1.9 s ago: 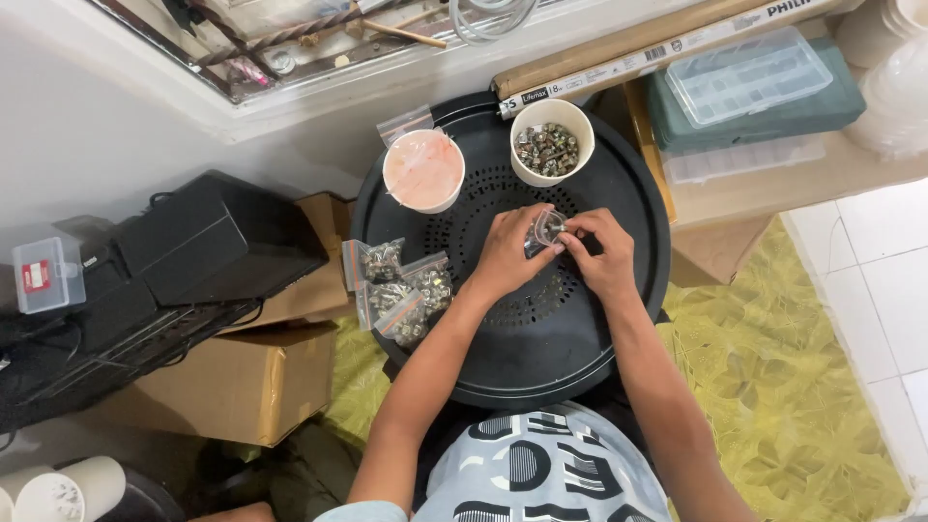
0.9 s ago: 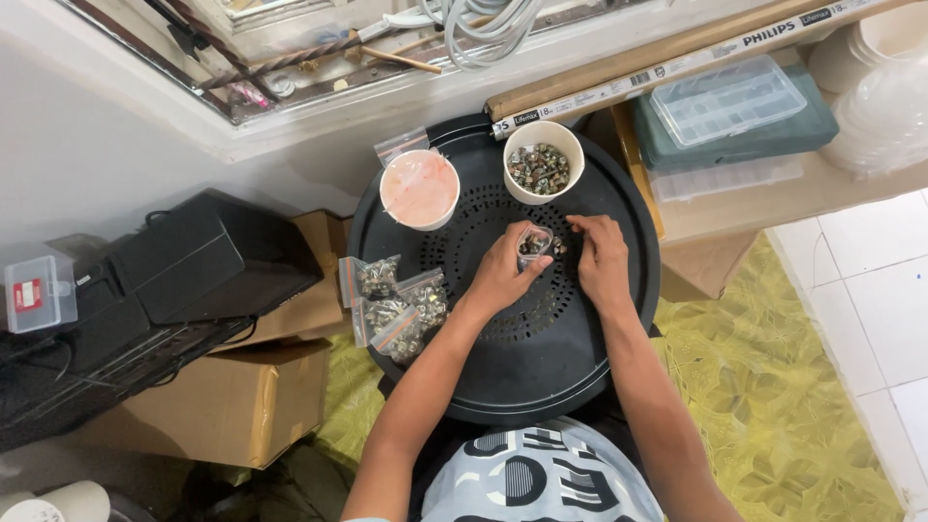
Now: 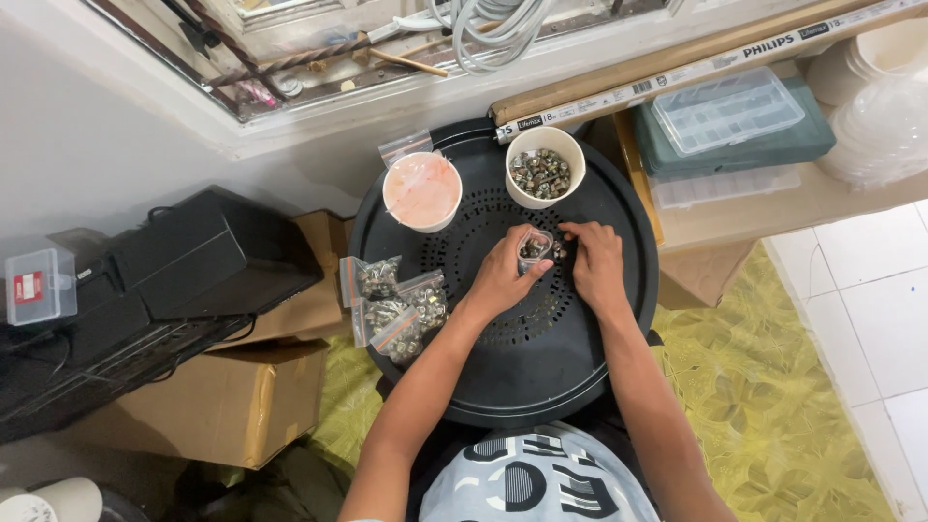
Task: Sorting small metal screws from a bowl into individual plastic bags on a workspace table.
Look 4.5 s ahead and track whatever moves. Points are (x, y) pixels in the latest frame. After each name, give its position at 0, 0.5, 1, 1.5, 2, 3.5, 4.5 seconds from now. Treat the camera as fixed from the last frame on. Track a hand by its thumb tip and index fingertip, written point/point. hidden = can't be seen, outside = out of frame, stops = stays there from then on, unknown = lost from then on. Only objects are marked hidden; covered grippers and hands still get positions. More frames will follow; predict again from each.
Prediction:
right hand: (583, 241)/(561, 229) (582, 242)/(561, 229) (583, 241)/(560, 229) (574, 247)/(558, 236) (557, 254)/(561, 242) (560, 239)/(562, 230) (563, 236)/(563, 224)

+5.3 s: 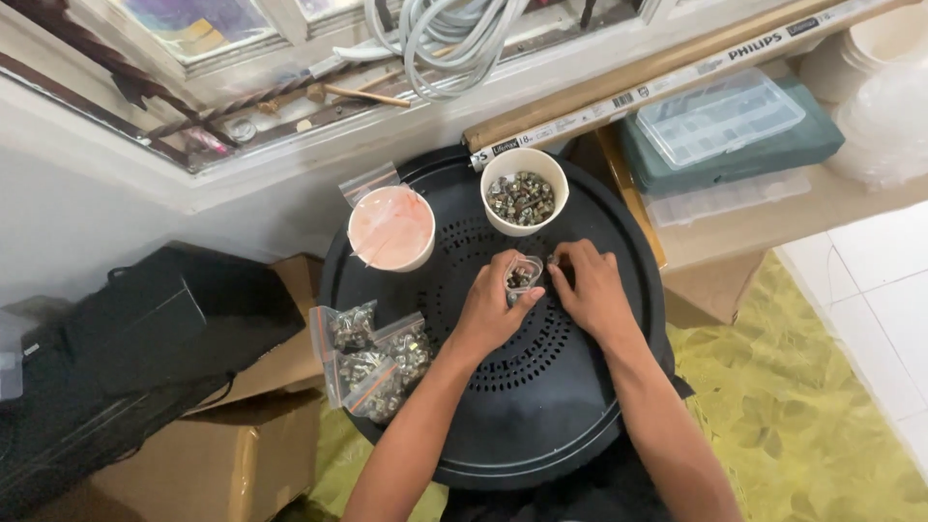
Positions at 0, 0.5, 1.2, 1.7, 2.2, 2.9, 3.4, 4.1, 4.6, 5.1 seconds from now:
small bunch of metal screws: (554, 261) (556, 262) (552, 260) (551, 261) (551, 263) (558, 282) stops
left hand: (542, 286)/(523, 258) (541, 288)/(522, 260) (541, 290)/(522, 262) (543, 292)/(524, 262) (542, 292)/(524, 263) (548, 302)/(524, 263) stops
right hand: (549, 266)/(555, 258) (551, 268)/(556, 257) (551, 268)/(553, 256) (552, 270)/(553, 256) (552, 270)/(551, 258) (572, 257)/(576, 246) (563, 272)/(553, 258) (543, 290)/(530, 272) (583, 275)/(563, 244) (579, 263)/(558, 243)

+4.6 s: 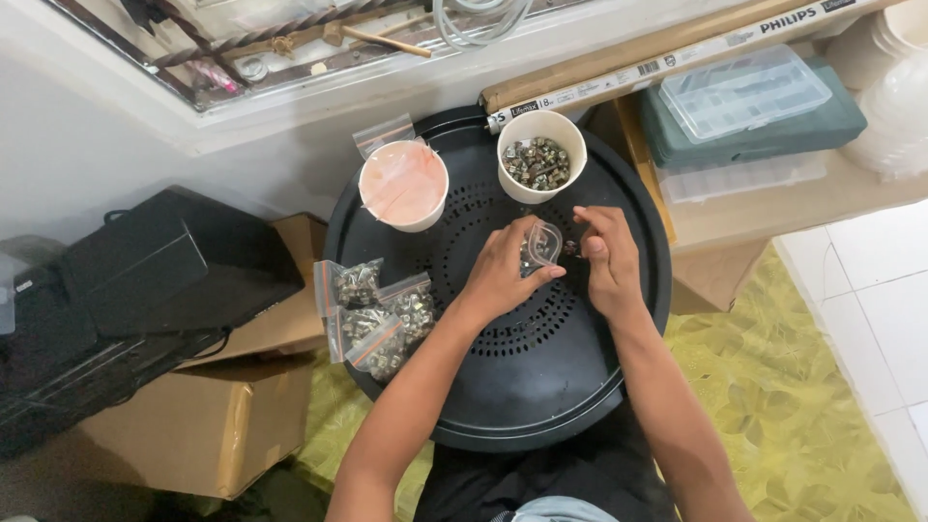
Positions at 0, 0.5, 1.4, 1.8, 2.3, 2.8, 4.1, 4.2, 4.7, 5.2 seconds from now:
small bunch of metal screws: (571, 248) (571, 248) (570, 246) (569, 247) (572, 243) (580, 228) stops
right hand: (598, 239)/(579, 208) (594, 228)/(573, 208) (554, 248)/(565, 231) (554, 247)/(565, 231) (566, 244)/(567, 228) (575, 229)/(577, 221) (577, 227)/(581, 221) (574, 229)/(577, 224) (572, 234)/(583, 218) (576, 233)/(581, 217)

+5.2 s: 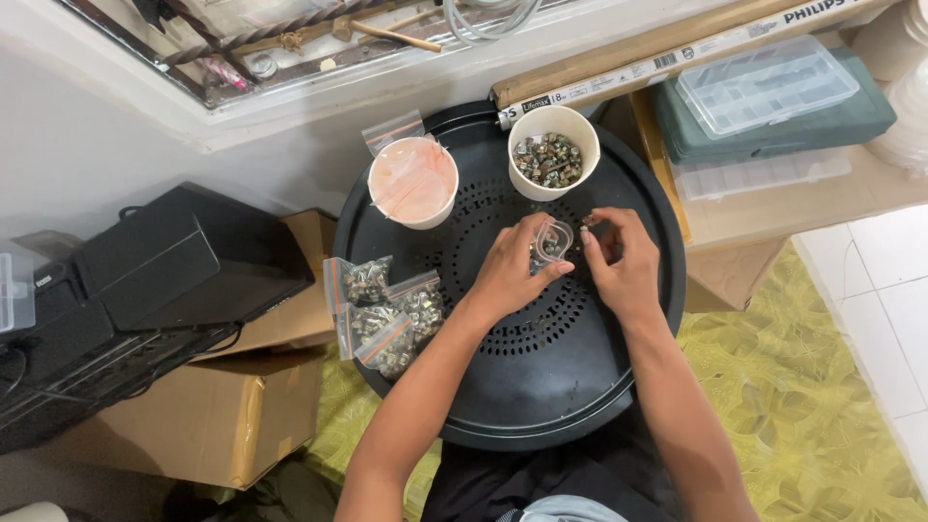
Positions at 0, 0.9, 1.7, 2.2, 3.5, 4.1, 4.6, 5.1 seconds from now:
small bunch of metal screws: (589, 222) (562, 240) hidden hidden hidden hidden hidden hidden
right hand: (589, 230)/(594, 214) (572, 247)/(558, 242) (569, 257)/(564, 258) (578, 223)/(576, 206) (547, 177)/(547, 170) (545, 184)/(551, 172) (551, 182)/(555, 173) (552, 180)/(553, 167)

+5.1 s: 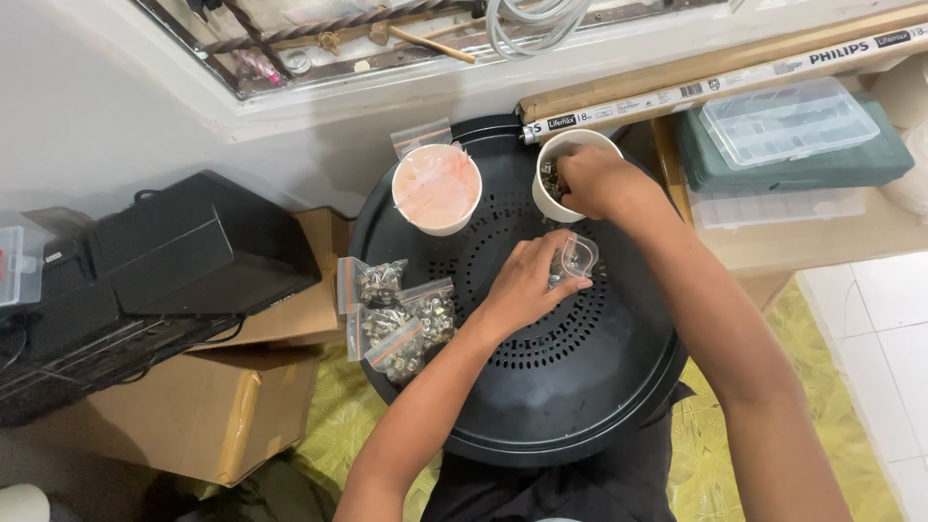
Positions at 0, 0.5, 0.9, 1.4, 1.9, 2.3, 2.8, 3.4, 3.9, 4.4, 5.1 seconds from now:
few metal screws and bolts: hidden hidden hidden hidden (585, 169) (616, 234) stops
right hand: (569, 199)/(570, 186) (572, 208)/(556, 175) (574, 204)/(572, 194) (567, 199)/(574, 185) (579, 182)/(580, 174) (624, 230)/(613, 227) (621, 235)/(613, 229) (617, 179)/(607, 169) (555, 191)/(549, 178) (555, 195)/(558, 190) (629, 246)/(633, 237)

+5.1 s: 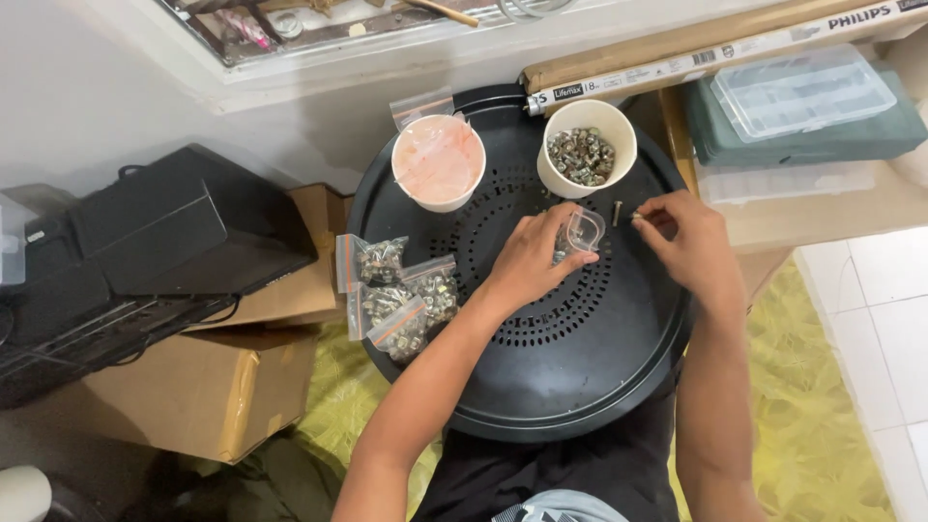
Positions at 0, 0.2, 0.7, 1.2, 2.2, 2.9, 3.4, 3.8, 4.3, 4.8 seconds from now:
few metal screws and bolts: (622, 215) (622, 215) (622, 215) (622, 213) (638, 212) (622, 214) (640, 212) (642, 213) (647, 213) (663, 209)
right hand: (637, 221)/(641, 212) (636, 210)/(640, 201) (671, 202)/(650, 194) (612, 225)/(619, 199) (617, 219)/(629, 193) (619, 216)/(607, 196) (626, 207)/(642, 198) (634, 208)/(648, 205) (642, 203)/(652, 206) (652, 200)/(662, 199)

